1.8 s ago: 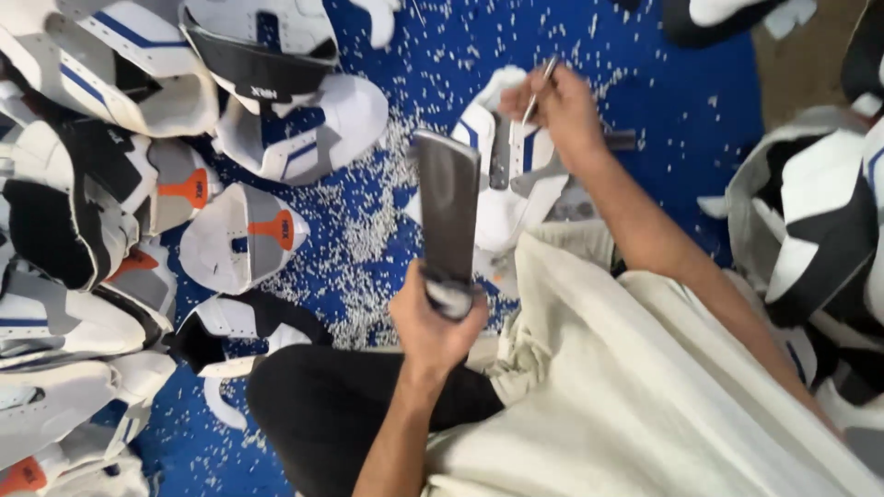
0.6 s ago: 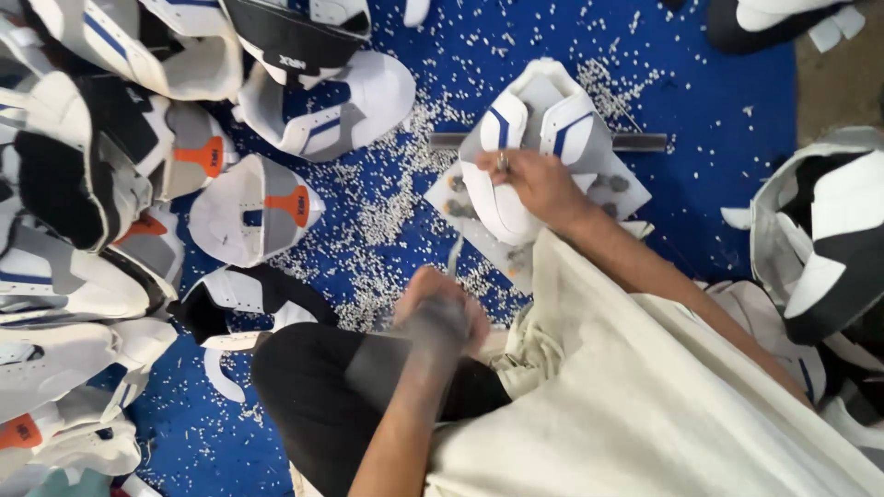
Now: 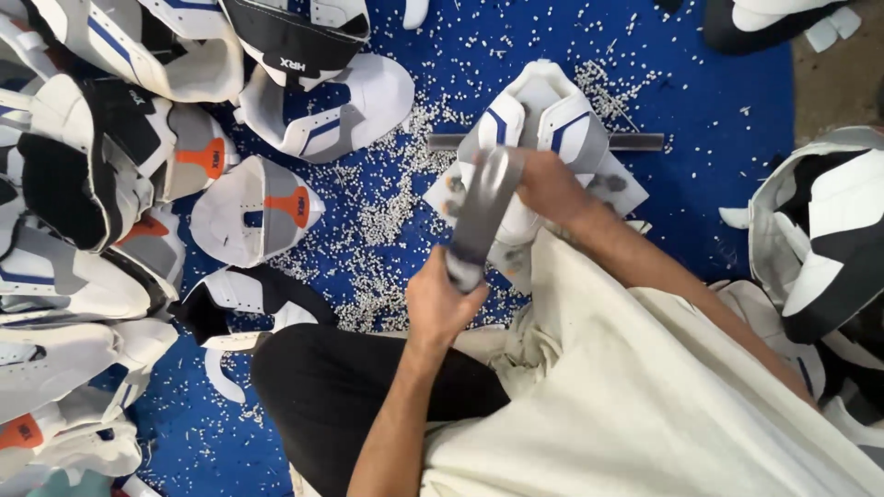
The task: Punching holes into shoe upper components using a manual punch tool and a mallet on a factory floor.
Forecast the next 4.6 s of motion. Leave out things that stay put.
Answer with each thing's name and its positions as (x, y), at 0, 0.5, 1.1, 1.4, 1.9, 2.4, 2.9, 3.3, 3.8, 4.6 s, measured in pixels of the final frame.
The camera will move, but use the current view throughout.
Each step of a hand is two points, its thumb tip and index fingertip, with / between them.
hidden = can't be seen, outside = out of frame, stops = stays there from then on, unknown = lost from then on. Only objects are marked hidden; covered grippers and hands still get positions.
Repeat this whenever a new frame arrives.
flat metal bar mallet with wrapped handle: (479, 221) (475, 217) (449, 227) (470, 205) (390, 339) (480, 296) stops
thin metal hole punch: hidden hidden (521, 94) (517, 101) (509, 113) (658, 95) (667, 98) (678, 101) (655, 226) hidden
white and grey shoe upper with blue stripes: (536, 138) (536, 138) (536, 138) (536, 138) (536, 138) (536, 138) outside hidden hidden hidden
white blue-striped shoe upper with orange heel tab: hidden hidden hidden hidden hidden hidden hidden (579, 147) (545, 227) (570, 197)
left hand: (482, 285)/(458, 276) (481, 284)/(456, 270) (480, 285)/(449, 268) (480, 266)/(452, 252) (473, 259)/(438, 242) (435, 244)/(402, 216) (399, 115)/(391, 86) (589, 253)/(622, 221) (494, 251)/(490, 217) (610, 130)/(640, 78)
right hand: (507, 169)/(491, 157) (504, 155)/(493, 147) (513, 92)/(508, 98) (505, 136)/(497, 139) (494, 121)/(498, 115) (663, 84)/(651, 75) outside (668, 104)/(668, 101) (622, 228)/(586, 219) (610, 209)/(613, 192)

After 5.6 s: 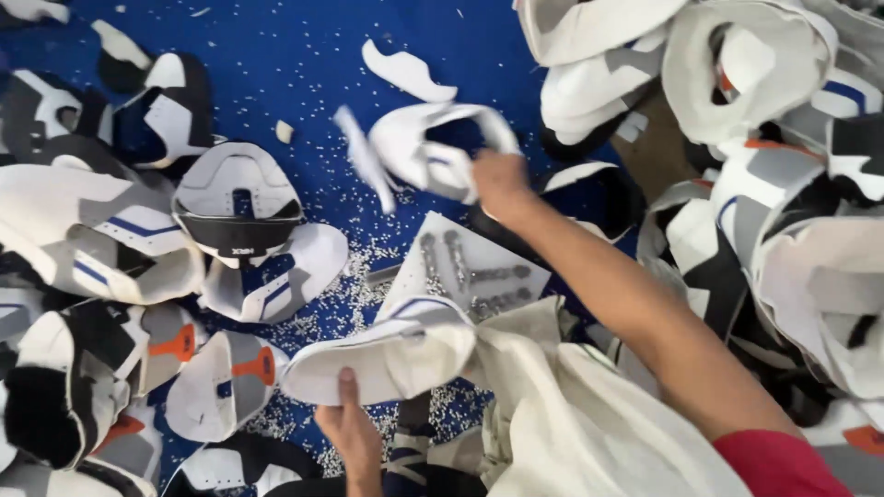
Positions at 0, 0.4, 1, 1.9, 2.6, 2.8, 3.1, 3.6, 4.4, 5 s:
thin metal hole punch: hidden hidden hidden hidden (558, 253) (571, 267) (574, 268) (568, 271) (523, 204) (463, 180)
white blue-striped shoe upper with orange heel tab: (384, 352) (352, 273) (394, 240) (387, 244) (384, 242) (383, 244) (382, 243) (381, 238) (410, 339) (420, 204)
white and grey shoe upper with blue stripes: (442, 149) (536, 170) (481, 188) stops
black and white shoe upper: (580, 204) (580, 204) (613, 233) (586, 238) (580, 227) stops
left hand: (347, 384)/(355, 378) (355, 327)/(367, 317) (401, 284)/(403, 280) (397, 284)/(404, 301) (400, 284)/(408, 307) (398, 283)/(403, 298) (398, 282)/(401, 293) (401, 282)/(405, 300) (383, 381)/(365, 356) (385, 237)/(388, 193)
right hand: (485, 177)/(486, 176) (576, 215)/(591, 191) (557, 253)/(568, 232) (554, 256)/(540, 232) (547, 251)/(540, 237) (547, 271)/(554, 255) (550, 269)/(555, 260) (551, 271)/(555, 265) (495, 222)/(486, 204) (456, 195)/(424, 158)

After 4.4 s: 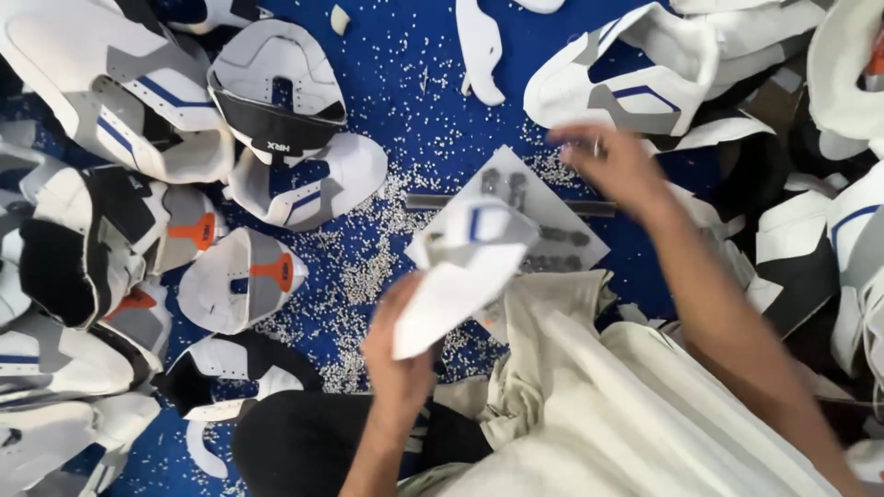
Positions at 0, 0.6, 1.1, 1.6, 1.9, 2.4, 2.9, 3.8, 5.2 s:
flat metal bar mallet with wrapped handle: (441, 349) (441, 349) (441, 349) (441, 349) (441, 349) (431, 364) (413, 343) (413, 447) (452, 294)
thin metal hole punch: (598, 146) (547, 101) (550, 201) (551, 270) (578, 228) (531, 222) (524, 230) (529, 224) (542, 184)
white blue-striped shoe upper with orange heel tab: (463, 269) (493, 116) (518, 224) (510, 213) stops
left hand: (418, 307)/(406, 278) (446, 151)/(464, 96) (492, 296)/(511, 269) (489, 289)/(514, 263) (496, 320)/(509, 289) (438, 410)/(408, 353) (476, 393)/(413, 329) (493, 369)/(458, 354) (489, 345)/(458, 320)
right hand: (562, 161)/(554, 139) (532, 119)/(509, 64) (577, 270)/(545, 240) (563, 272)/(529, 242) (568, 237)/(548, 225) (525, 222)/(524, 221) (522, 236)/(506, 223) (525, 228)/(519, 231) (539, 175)/(529, 183)

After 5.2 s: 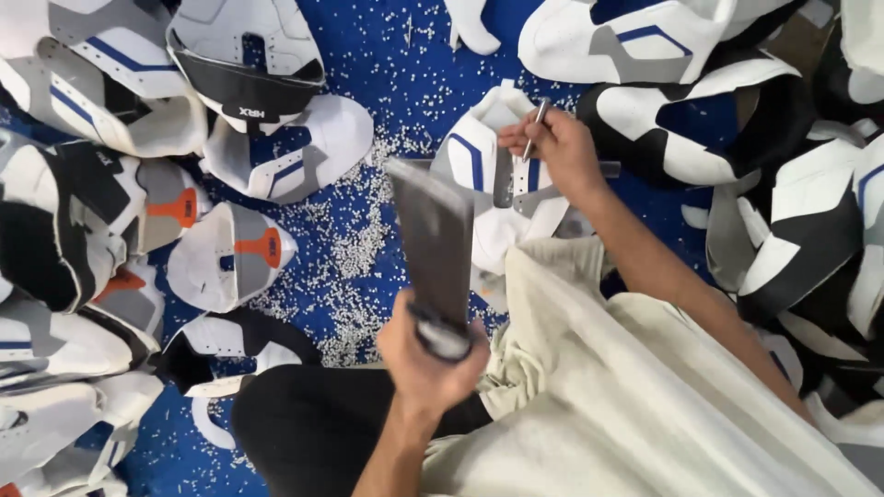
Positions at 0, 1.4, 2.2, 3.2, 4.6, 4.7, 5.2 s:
flat metal bar mallet with wrapped handle: (435, 262) (427, 258) (446, 253) (389, 394) (396, 258) (320, 443) (407, 332)
thin metal hole punch: (535, 130) (522, 123) (489, 175) (487, 154) (493, 106) (492, 106) (627, 109)
left hand: (477, 318)/(442, 293) (457, 316)/(426, 306) (462, 313)/(435, 298) (463, 324)/(426, 311) (456, 317)/(413, 304) (458, 342)/(407, 338) (425, 383)/(384, 371)
right hand: (531, 119)/(519, 129) (523, 108)/(522, 104) (487, 186)/(469, 173) (480, 152)/(474, 155) (489, 88)/(483, 98) (483, 103)/(480, 106) (607, 98)/(603, 84)

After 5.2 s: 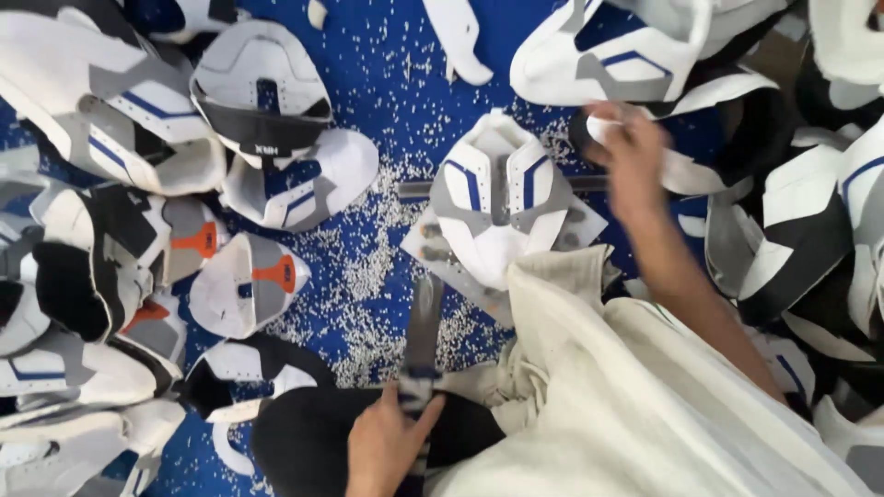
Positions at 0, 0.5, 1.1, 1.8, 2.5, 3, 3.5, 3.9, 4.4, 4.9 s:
flat metal bar mallet with wrapped handle: (420, 352) (421, 371) (423, 398) (423, 398) (423, 398) (443, 339) (410, 302) (470, 263) (397, 441) (431, 390)
thin metal hole punch: (624, 135) (597, 184) (550, 268) (553, 249) (555, 237) (525, 201) (520, 203) (530, 193) (524, 189) (528, 168)
black and white shoe upper: (684, 135) (695, 159) (467, 294) (492, 193) (493, 180) (494, 191) stops
left hand: (439, 404)/(399, 391) (469, 156)/(449, 146) (436, 277)/(436, 257) (472, 273)/(493, 242) (484, 281)/(506, 248) (460, 405)/(423, 344) (455, 396)/(392, 321) (493, 336)/(466, 315) (494, 370)/(446, 352) (490, 346)/(454, 327)
right hand: (605, 126)/(599, 113) (690, 197)/(692, 177) (524, 317)/(493, 239) (556, 255)/(528, 214) (562, 240)/(531, 209) (517, 200)/(515, 200) (515, 214)/(513, 217) (523, 200)/(519, 198) (515, 191)/(511, 195) (517, 173)/(513, 177)

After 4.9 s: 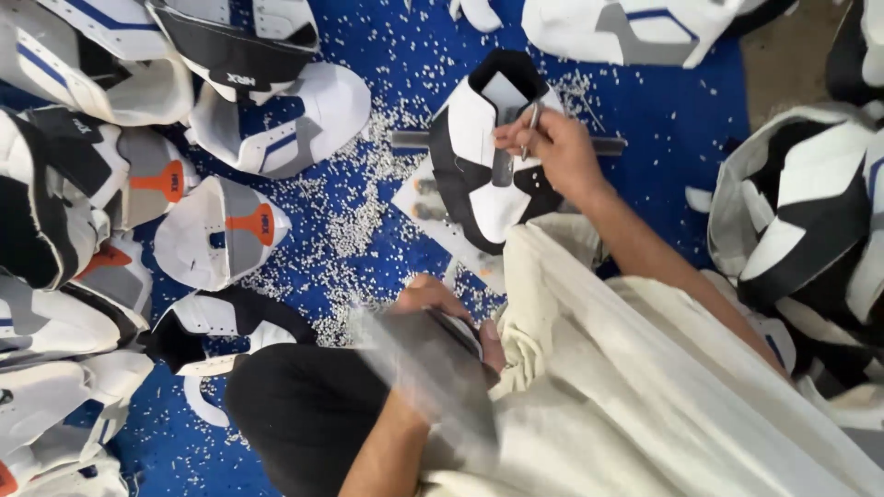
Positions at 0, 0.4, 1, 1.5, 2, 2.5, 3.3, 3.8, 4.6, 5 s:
flat metal bar mallet with wrapped handle: (431, 373) (467, 236) (443, 286) (443, 242) (443, 231) (374, 482) (455, 242) (446, 251) (411, 288) (412, 231)
thin metal hole punch: (530, 130) (537, 125) (531, 115) (545, 94) (576, 68) (482, 154) (482, 157) (482, 159) (493, 109) (503, 88)
left hand: (487, 321)/(449, 300) (492, 310)/(457, 280) (485, 339)/(452, 297) (486, 315)/(443, 300) (466, 297)/(436, 285) (465, 393)/(407, 368) (461, 298)/(436, 289) (457, 294)/(439, 292) (467, 316)/(426, 300) (453, 299)/(425, 288)
right hand: (519, 134)/(514, 139) (524, 125)/(520, 129) (526, 109)/(518, 117) (543, 76)/(532, 90) (556, 74)/(550, 86) (478, 161)/(470, 162) (483, 176)/(468, 169) (484, 163)/(474, 160) (482, 101)/(480, 109) (490, 86)/(484, 96)

